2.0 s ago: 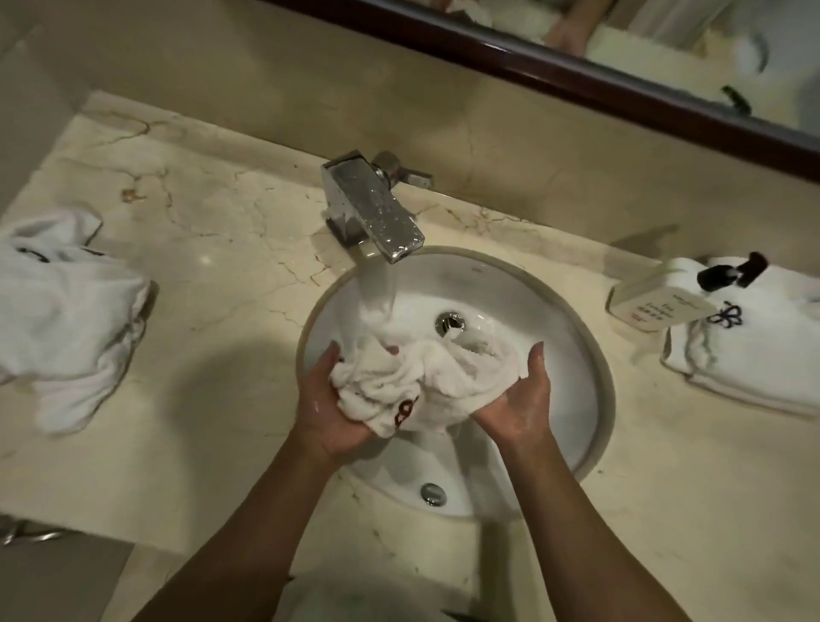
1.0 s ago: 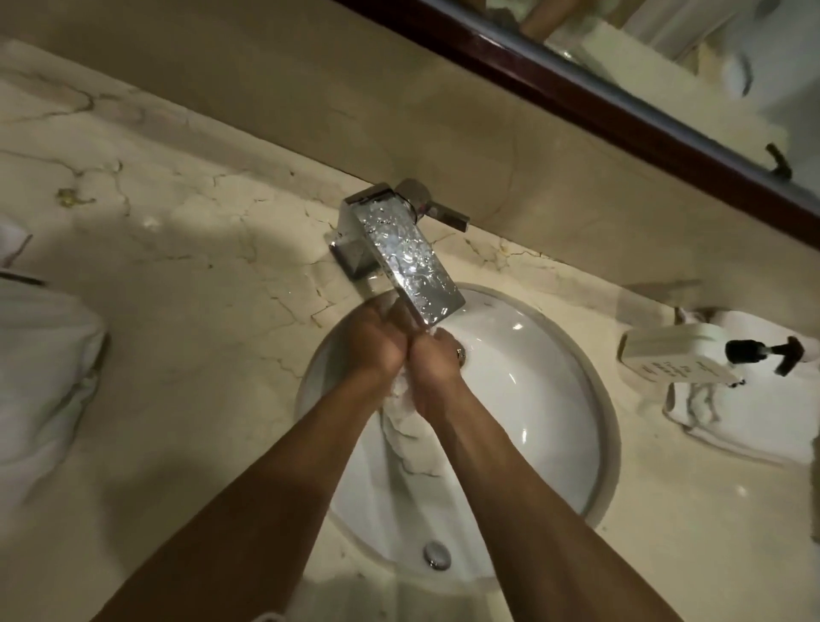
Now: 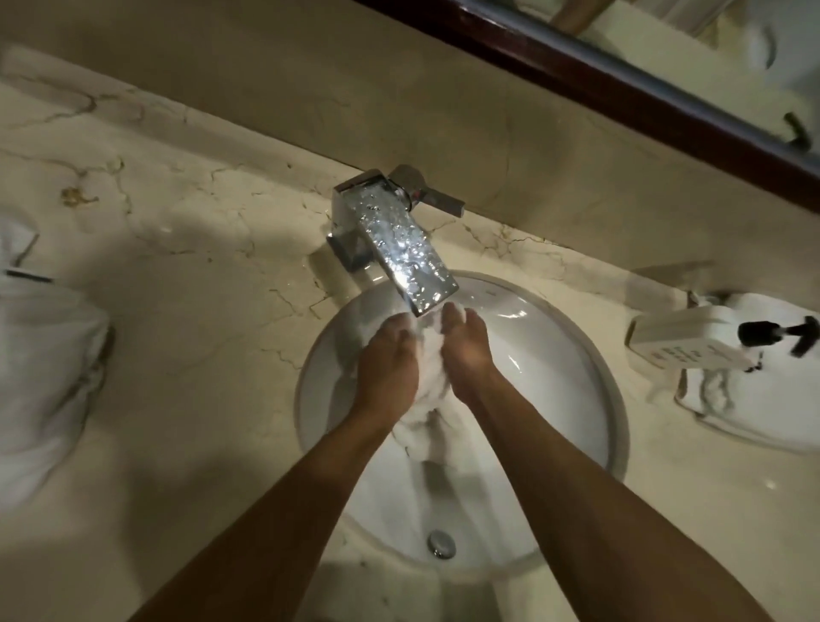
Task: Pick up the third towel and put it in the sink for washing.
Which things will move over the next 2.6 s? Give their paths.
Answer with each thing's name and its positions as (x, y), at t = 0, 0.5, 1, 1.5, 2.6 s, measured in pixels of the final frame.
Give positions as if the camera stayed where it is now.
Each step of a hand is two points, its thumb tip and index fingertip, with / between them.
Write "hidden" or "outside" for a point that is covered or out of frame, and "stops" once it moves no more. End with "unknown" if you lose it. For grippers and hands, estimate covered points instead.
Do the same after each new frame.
white towel with dark red flower emblem: (428, 387) (419, 406) (419, 389) (417, 399) (418, 398)
left hand: (403, 329)/(405, 316) (351, 343)/(396, 350) (411, 325)/(404, 346) (396, 317)/(419, 338) (370, 362)/(381, 368)
right hand: (447, 306)/(434, 315) (477, 389)/(443, 379) (435, 348)/(411, 351) (406, 308)/(401, 310) (487, 355)/(456, 354)

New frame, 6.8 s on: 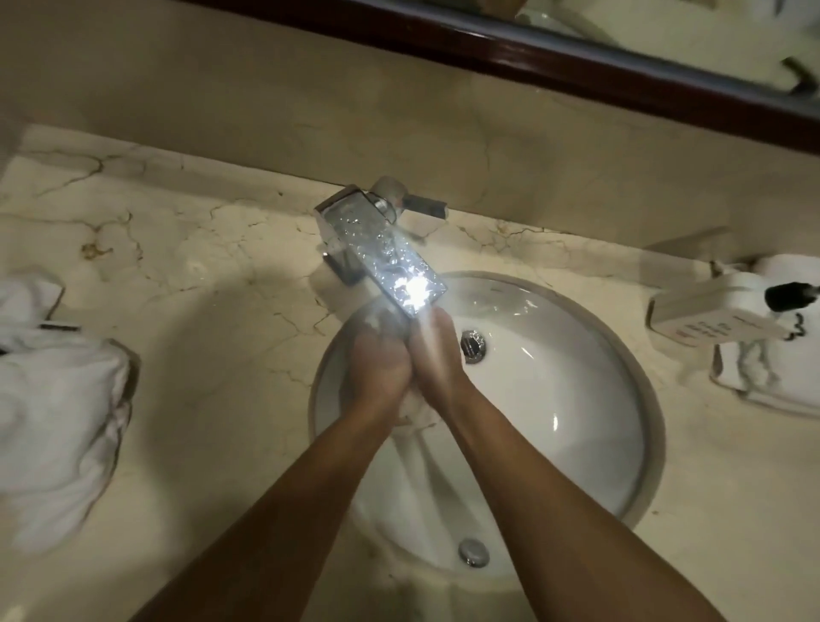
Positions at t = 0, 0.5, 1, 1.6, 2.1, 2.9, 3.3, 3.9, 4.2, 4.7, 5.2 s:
white towel with dark red flower emblem: (413, 408) (410, 386) (412, 390) (415, 411) (397, 419) (412, 423) (426, 410) (425, 412) (422, 413) (406, 380) (431, 403)
left hand: (382, 312)/(398, 328) (378, 321)/(423, 334) (387, 325)/(399, 343) (422, 312)/(424, 339) (387, 324)/(397, 332) (398, 374)/(426, 396) (398, 390)/(406, 407) (405, 306)/(412, 336) (394, 320)/(413, 341) (380, 323)/(396, 326) (385, 357)/(409, 369)
right hand: (393, 315)/(390, 331) (445, 323)/(431, 327) (422, 339)/(400, 342) (426, 312)/(411, 318) (412, 333)/(391, 353) (450, 374)/(437, 379) (466, 362)/(440, 389) (418, 314)/(405, 334) (420, 319)/(400, 332) (420, 338)/(407, 345) (456, 363)/(438, 374)

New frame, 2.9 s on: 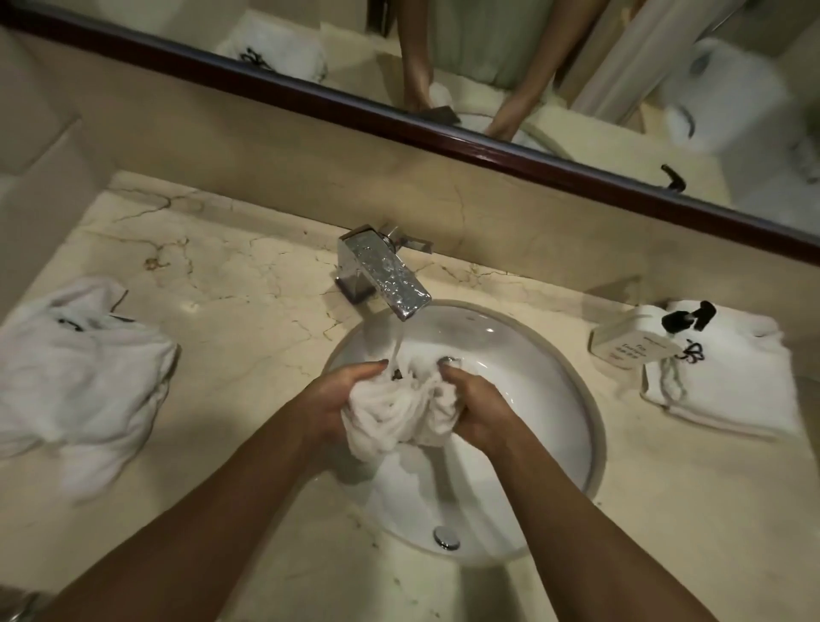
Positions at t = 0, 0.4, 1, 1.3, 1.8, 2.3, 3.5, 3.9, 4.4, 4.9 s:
white towel with dark red flower emblem: (400, 410) (411, 398) (410, 407) (407, 409) (395, 381) (415, 400) (409, 408) (422, 413) (420, 436) (412, 385)
left hand: (391, 366)/(412, 388) (390, 380)/(396, 390) (398, 320)/(401, 348) (388, 333)/(402, 352) (377, 333)/(390, 337) (379, 361)/(398, 375) (408, 356)/(404, 339) (441, 436)/(419, 479) (419, 405)/(399, 414) (392, 370)/(395, 382)
right hand: (431, 372)/(420, 379) (444, 362)/(423, 385) (408, 329)/(396, 344) (409, 333)/(392, 343) (408, 350)/(397, 354) (436, 366)/(422, 377) (409, 335)/(396, 344) (446, 460)/(447, 471) (414, 396)/(422, 424) (439, 347)/(444, 371)

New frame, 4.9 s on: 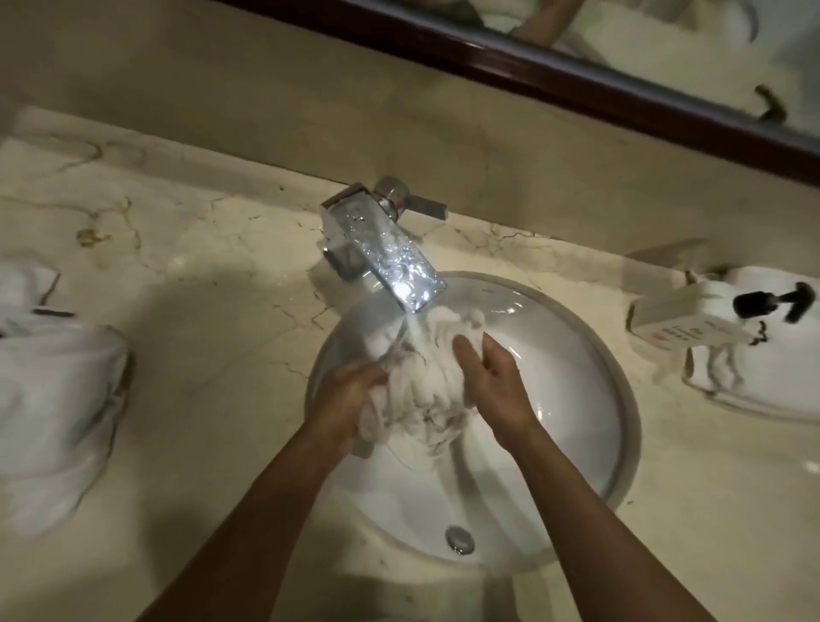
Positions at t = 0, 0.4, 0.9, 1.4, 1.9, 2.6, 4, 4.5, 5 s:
white towel with dark red flower emblem: (422, 382) (443, 399) (450, 411) (436, 393) (432, 402) (467, 407) (447, 379) (448, 378) (451, 374)
left hand: (398, 366)/(401, 375) (404, 391)/(435, 421) (403, 402)/(399, 408) (363, 366)/(394, 359) (372, 376)/(400, 367) (389, 386)/(415, 395) unknown
right hand: (454, 336)/(459, 364) (530, 320)/(515, 350) (493, 363)/(467, 370) (499, 357)/(465, 362) (486, 361)/(464, 360) (552, 349)/(533, 357) (417, 327)/(392, 330) (405, 319)/(383, 333) (408, 303)/(390, 320)

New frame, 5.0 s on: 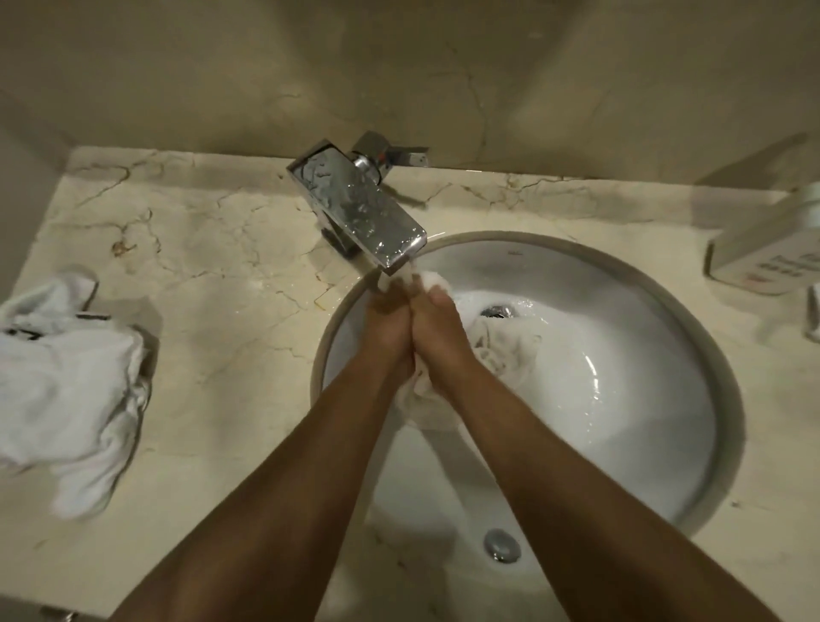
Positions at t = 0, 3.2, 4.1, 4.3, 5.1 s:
white towel with dark red flower emblem: (471, 349) (426, 344) (432, 359) (429, 353) (444, 368)
left hand: (415, 282)/(415, 289) (409, 297)/(428, 304) (397, 281)/(414, 300) (412, 293)/(427, 303) (418, 290)/(432, 316)
right hand: (411, 272)/(395, 295) (396, 275)/(392, 286) (419, 288)/(403, 307) (428, 283)/(414, 302) (431, 283)/(414, 298)

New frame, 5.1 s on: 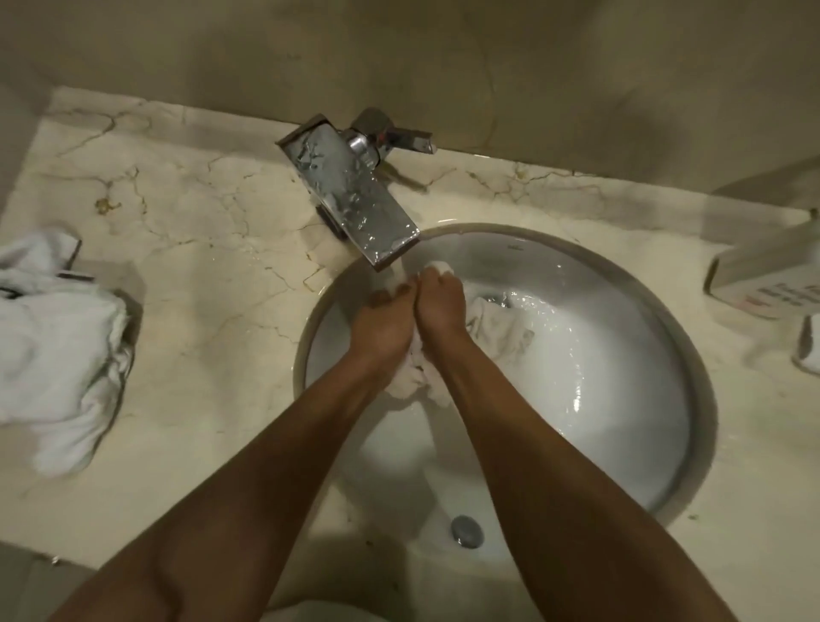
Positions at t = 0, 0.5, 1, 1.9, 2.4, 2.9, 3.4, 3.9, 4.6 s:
white towel with dark red flower emblem: (429, 359) (429, 318) (425, 336) (453, 326) (426, 356) (422, 345) (426, 311) (471, 337) (432, 346)
left hand: (410, 279)/(422, 306) (401, 300)/(426, 288) (401, 272)/(414, 287) unknown
right hand: (425, 272)/(405, 285) (455, 293)/(448, 286) (452, 283)/(427, 299) (401, 253)/(383, 269) (420, 280)/(406, 292) (435, 335)/(418, 343) (423, 293)/(418, 277) (403, 271)/(389, 278) (427, 262)/(401, 286)

